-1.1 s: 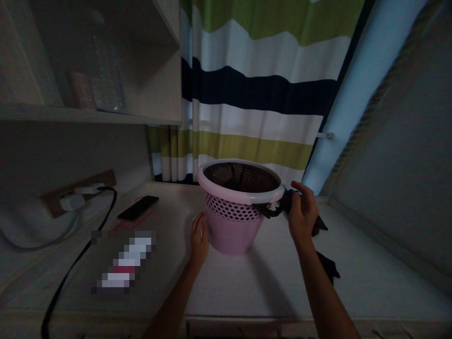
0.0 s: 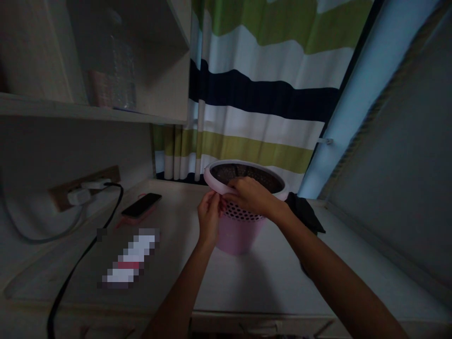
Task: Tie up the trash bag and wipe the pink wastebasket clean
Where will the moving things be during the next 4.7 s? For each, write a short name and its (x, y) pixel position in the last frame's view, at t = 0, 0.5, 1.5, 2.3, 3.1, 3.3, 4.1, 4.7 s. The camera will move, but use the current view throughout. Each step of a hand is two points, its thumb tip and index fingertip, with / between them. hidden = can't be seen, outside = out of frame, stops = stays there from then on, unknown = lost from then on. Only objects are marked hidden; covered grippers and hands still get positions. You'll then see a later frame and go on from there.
white plastic rim ring: (246, 180) (248, 173) (291, 176) (277, 230) (283, 231) stops
small folded black cloth: (304, 266) (304, 266) (304, 266) (304, 266) (304, 266) (304, 266) (337, 268) (322, 274)
left hand: (219, 194)/(220, 194) (222, 189)/(224, 196) (207, 184)/(206, 196) (207, 182)/(206, 194) (209, 183)/(208, 194) (210, 183)/(208, 194) (210, 183)/(209, 195) (215, 187)/(212, 205)
right hand: (226, 195)/(230, 194) (232, 176)/(234, 179) (308, 193)/(304, 190) (284, 257)/(278, 251) (291, 259)/(284, 250) (295, 261)/(290, 243) (333, 267)/(332, 261) (309, 219)/(309, 207)

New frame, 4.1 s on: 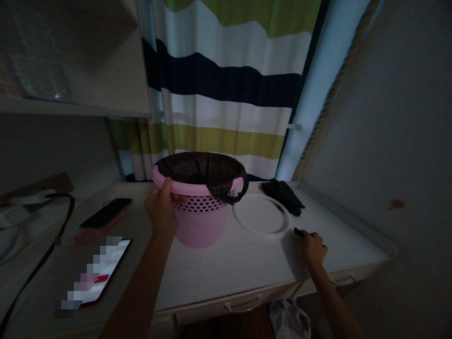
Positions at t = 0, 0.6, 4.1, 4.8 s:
black trash bag with handles: (201, 170) (201, 170) (210, 174) (210, 166)
small folded black cloth: (304, 237) (299, 247) stops
left hand: (173, 178)/(173, 191) (177, 182)/(177, 200) (203, 148)/(201, 147) (185, 167)/(191, 166)
right hand: (302, 237)/(301, 232) (277, 200)/(277, 189) unknown

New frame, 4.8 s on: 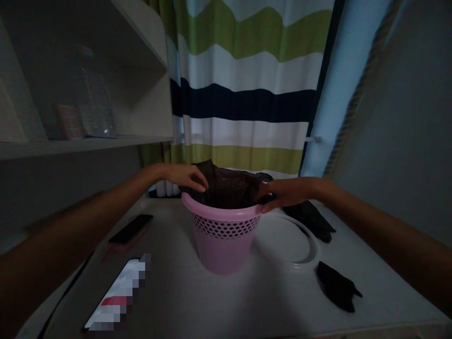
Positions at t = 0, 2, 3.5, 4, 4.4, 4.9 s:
left hand: (202, 190)/(208, 188) (211, 173)/(205, 179) (193, 158)/(190, 154) (178, 159)/(176, 164) (184, 183)/(191, 175) (198, 180)/(199, 178)
right hand: (262, 210)/(253, 207) (263, 183)/(267, 188) (277, 155)/(275, 156) (288, 161)/(282, 161) (266, 181)/(257, 170) (249, 184)/(239, 177)

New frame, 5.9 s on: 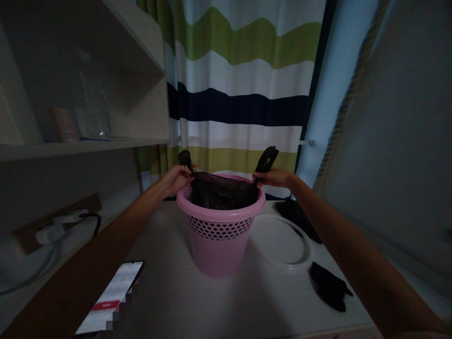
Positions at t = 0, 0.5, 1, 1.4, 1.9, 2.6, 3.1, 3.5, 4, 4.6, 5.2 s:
left hand: (193, 172)/(195, 166) (195, 176)/(192, 175) (198, 163)/(200, 164) (197, 161)/(198, 166) (220, 179)/(219, 176) (226, 183)/(224, 181) (224, 182)/(224, 178) (222, 180)/(226, 177) (222, 178)/(224, 177) (222, 177)/(222, 175) (226, 183)/(226, 182)
right hand: (253, 175)/(255, 178) (256, 182)/(255, 185) (251, 176)/(252, 176) (252, 173)/(252, 172) (228, 191)/(227, 188) (218, 172)/(215, 170) (222, 182)/(219, 186) (235, 179)/(233, 183) (226, 174)/(225, 181) (219, 193)/(221, 178) (225, 191)/(220, 188)

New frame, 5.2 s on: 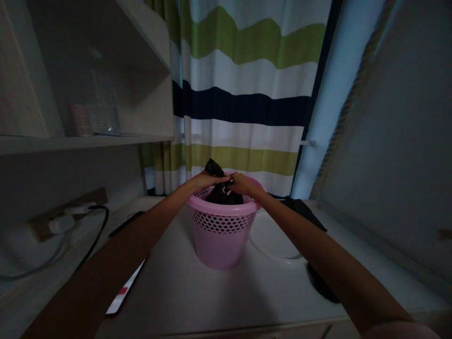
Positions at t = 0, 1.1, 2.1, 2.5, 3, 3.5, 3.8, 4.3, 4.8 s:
left hand: (230, 179)/(230, 178) (213, 186)/(209, 187) unknown
right hand: (228, 187)/(223, 184) (238, 180)/(237, 179) (248, 185)/(246, 185) (232, 177)/(227, 177) (226, 180)/(228, 176) (231, 181)/(229, 181) (230, 176)/(228, 180) (228, 176)/(230, 180) (232, 189)/(229, 193)

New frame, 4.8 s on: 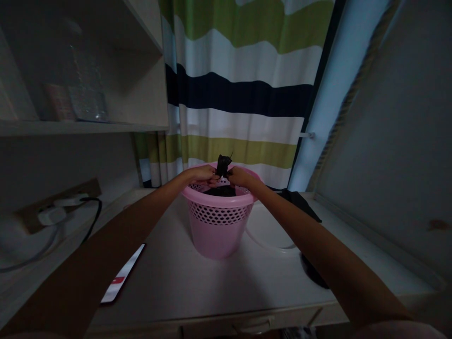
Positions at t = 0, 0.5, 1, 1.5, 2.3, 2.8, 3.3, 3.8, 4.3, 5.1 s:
left hand: (221, 181)/(218, 179) (217, 177)/(216, 175) (218, 182)/(223, 181) (224, 179)/(223, 178) (219, 170)/(218, 169) (220, 169)/(216, 166) (222, 169)/(218, 165) (225, 173)/(220, 167) (222, 175)/(223, 171) (224, 174)/(224, 172)
right hand: (229, 181)/(226, 184) (223, 176)/(223, 180) (221, 169)/(221, 176) (224, 177)/(214, 173) (226, 169)/(225, 175) (221, 178)/(221, 182) (222, 177)/(222, 181) (223, 179)/(222, 177) (226, 173)/(224, 171) (227, 171)/(219, 166)

